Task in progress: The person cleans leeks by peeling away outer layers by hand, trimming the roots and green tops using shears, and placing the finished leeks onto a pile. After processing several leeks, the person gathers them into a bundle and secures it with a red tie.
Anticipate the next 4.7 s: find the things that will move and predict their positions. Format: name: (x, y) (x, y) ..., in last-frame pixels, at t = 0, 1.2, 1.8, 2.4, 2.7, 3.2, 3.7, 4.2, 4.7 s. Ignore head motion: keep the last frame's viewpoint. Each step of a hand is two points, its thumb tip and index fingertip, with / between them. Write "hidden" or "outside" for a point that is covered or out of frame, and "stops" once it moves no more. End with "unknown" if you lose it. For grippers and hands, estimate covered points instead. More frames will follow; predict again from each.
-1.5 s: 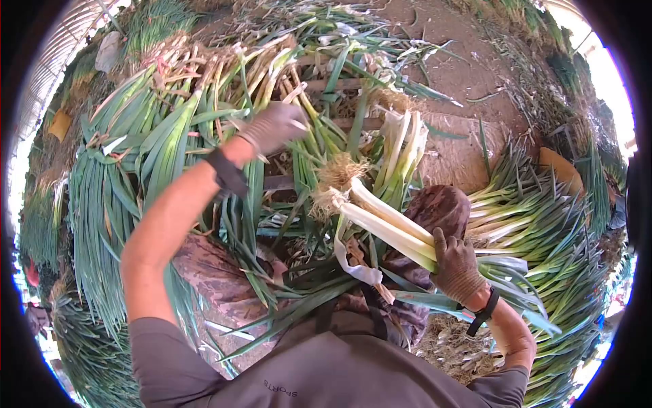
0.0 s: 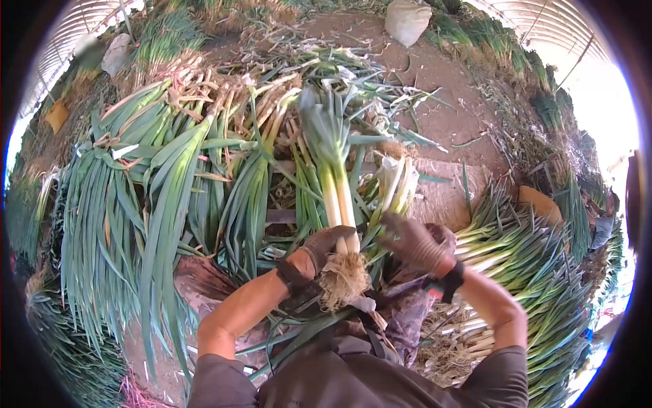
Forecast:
bunch of peeled leeks: (336, 189) (463, 174) (513, 274) (503, 258) stops
bunch of peeled leeks: (392, 199) (392, 199) (392, 199) (392, 199) (392, 199) (392, 199) (393, 205) (368, 195) (362, 195)
loose leek leaf with white sheath: (342, 288) (342, 288) (342, 288) (342, 288) (353, 220) (295, 159) (272, 162) stops
left hand: (352, 230)/(357, 236) (420, 105)/(438, 116) (354, 185)/(340, 189) (349, 230)/(339, 216) (361, 227)/(346, 216) (318, 155)/(317, 151) (392, 191)/(386, 187) (381, 181)/(374, 171) (370, 178)/(365, 166)
right hand: (376, 241)/(384, 212) (501, 242)/(510, 210) (485, 280)/(494, 286) (481, 269)/(493, 285) (476, 232)/(475, 230) (393, 203)/(396, 209) (389, 209)/(397, 206) (363, 207)/(370, 196) (367, 214)/(366, 213)

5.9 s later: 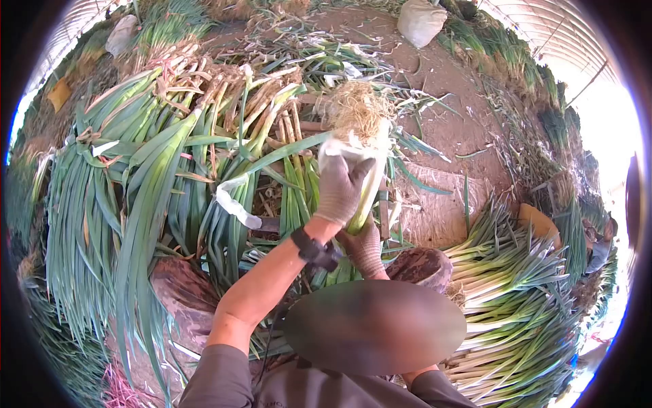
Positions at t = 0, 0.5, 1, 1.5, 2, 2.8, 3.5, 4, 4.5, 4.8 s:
bunch of peeled leeks: (359, 199) (349, 213) (355, 221) (341, 215) (334, 220) (360, 194) (396, 221) (382, 216) (418, 215) (405, 212)
left hand: (370, 160)/(356, 156) (253, 54)/(259, 63) (340, 136)/(341, 120) (315, 118)/(315, 110) (271, 80)/(269, 76) (333, 82)/(338, 73) (394, 143)/(382, 103) (391, 82)/(395, 84) (274, 16)/(273, 15) (394, 217)/(394, 188)
right hand: (334, 227)/(355, 210) (335, 250)/(355, 227) (337, 257)/(348, 231) (339, 249)/(349, 222) (347, 269)/(365, 231) (341, 222)/(341, 208) (385, 251)/(377, 235) (366, 252)/(364, 241) (404, 235)/(401, 225) (395, 225)/(392, 211)

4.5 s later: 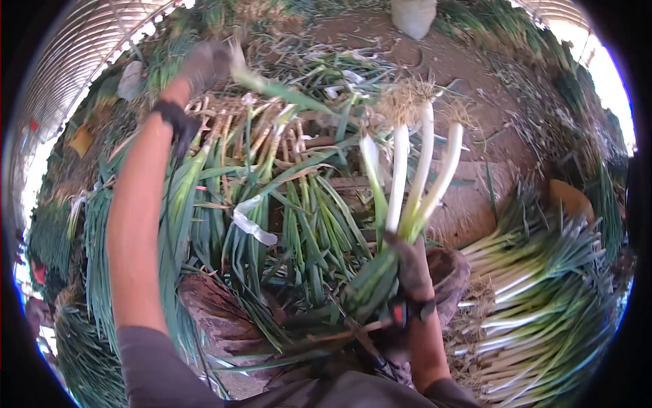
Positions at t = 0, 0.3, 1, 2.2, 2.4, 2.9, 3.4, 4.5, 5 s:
bunch of peeled leeks: (410, 214) (401, 212) (390, 213) (345, 212) (350, 208) (376, 217) (513, 36) (520, 270) (520, 270)
trimming shears: (359, 331) (359, 331) (359, 331) (359, 331) (359, 331) (359, 331) (359, 331) (365, 311) (357, 296)
peeled leek leaf strip: hidden hidden hidden (511, 201) (450, 119) hidden hidden hidden hidden
left hand: (233, 58)/(234, 57) (368, 220)/(373, 192) (398, 204)/(398, 186) (359, 210)/(361, 183) (369, 221)/(370, 178) (413, 249)/(415, 196) (319, 216)/(309, 173) (366, 328)/(381, 310) (378, 333)/(377, 317)
right hand: (388, 237)/(388, 226) (383, 228)/(383, 213) (366, 236)/(369, 218) (601, 152)/(577, 141) (475, 116)/(496, 117) (426, 191)/(415, 186) unknown

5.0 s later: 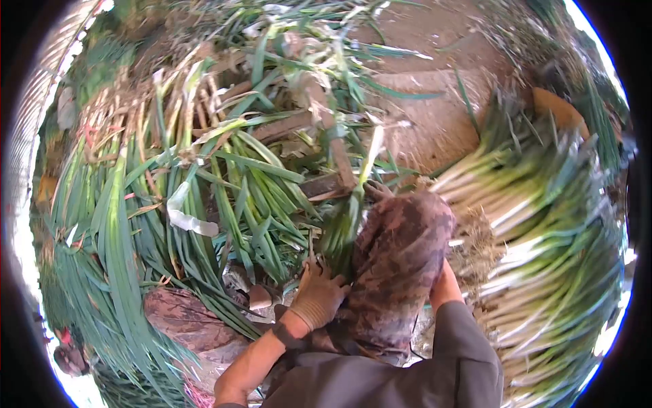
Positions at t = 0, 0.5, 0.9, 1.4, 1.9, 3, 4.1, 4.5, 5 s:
single thick leek: (359, 192) (443, 113) (247, 74) (222, 217) (251, 214) (254, 211) (299, 187) (265, 211) (310, 217)
trimming shears: (314, 270) (296, 290) (288, 304) (276, 326) (276, 326) hidden hidden hidden hidden
left hand: (349, 310)/(346, 290) (334, 305)/(332, 287) (292, 284)/(262, 252) (256, 275)/(247, 259) (260, 286)/(263, 271) (250, 241)/(259, 225) (307, 261)/(315, 230) (274, 240)/(292, 235) (308, 248)/(328, 207)
right hand: (362, 188)/(359, 189) (462, 82)/(456, 82) (302, 84)/(289, 53) (247, 128)/(226, 105) (268, 172)/(269, 174) (247, 185)/(258, 182) (301, 173)/(305, 167) (285, 279)/(284, 271) (315, 297)/(330, 265)

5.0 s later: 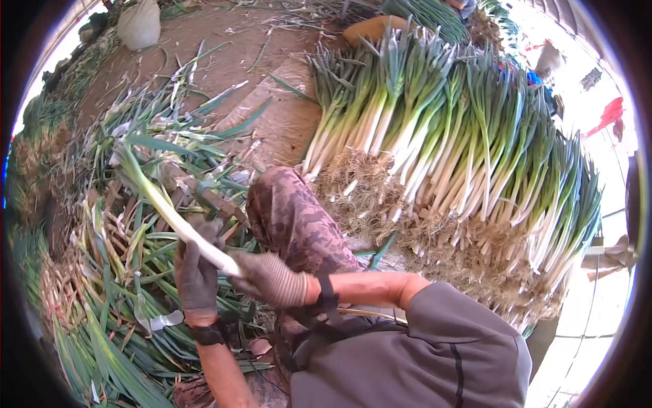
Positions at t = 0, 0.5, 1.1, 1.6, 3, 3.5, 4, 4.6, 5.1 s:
single thick leek: (178, 224) (415, 106) (411, 132) hidden hidden hidden hidden hidden hidden
single thin leek: hidden hidden hidden hidden (141, 277) (157, 272) (201, 290) (192, 296) (186, 297)
trimming shears: hidden hidden hidden hidden (217, 257) (189, 286) (230, 308) (222, 317) (198, 303)
loose leek leaf with white sheath: (145, 316) (145, 316) (142, 314) (141, 313) (28, 270) hidden hidden hidden hidden
left hand: (188, 241)/(195, 219) (256, 203)/(240, 185) (208, 278)/(206, 275) (155, 310)/(142, 314) (163, 276)/(147, 273) (166, 273)/(159, 276) (226, 302)/(219, 295) (215, 309)/(216, 302) (211, 311)/(214, 304)
right hand: (234, 281)/(226, 254) (404, 130)/(404, 134) (481, 179)/(492, 175) (420, 140)/(435, 132) (250, 278)/(237, 263) (217, 298)/(209, 284) (261, 323)/(249, 305) (256, 322)/(242, 309) (223, 304)/(216, 292)

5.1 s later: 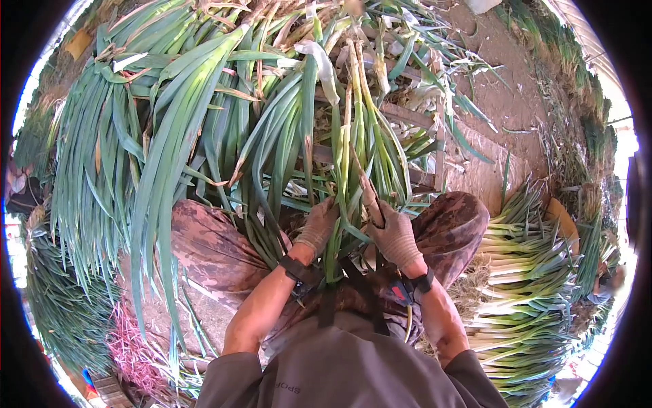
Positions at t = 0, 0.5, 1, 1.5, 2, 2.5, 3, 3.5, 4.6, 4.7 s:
single thin leek: (344, 168) (344, 160) (346, 168) (318, 180) (315, 205) (337, 205) (359, 215) (419, 221) hidden hidden
trimming shears: (371, 199) (366, 141) (369, 151) (372, 154) (368, 170) (412, 168) (422, 184) hidden (405, 174) (404, 172)
left hand: (341, 204)/(345, 201) (342, 205)/(345, 201) (346, 208)/(343, 197) (311, 218)/(303, 198) (290, 245)/(288, 224) (308, 265)/(307, 237) (365, 132)/(358, 138) (328, 5)/(313, 2) unknown
right hand: (372, 225)/(377, 210) (367, 164)/(375, 155) (370, 179)/(376, 164) (369, 183)/(375, 168) (363, 196)/(368, 181) (388, 177)/(406, 162) (377, 164)/(357, 173) (436, 183)/(418, 188) (386, 199)/(417, 159) (388, 204)/(417, 172)

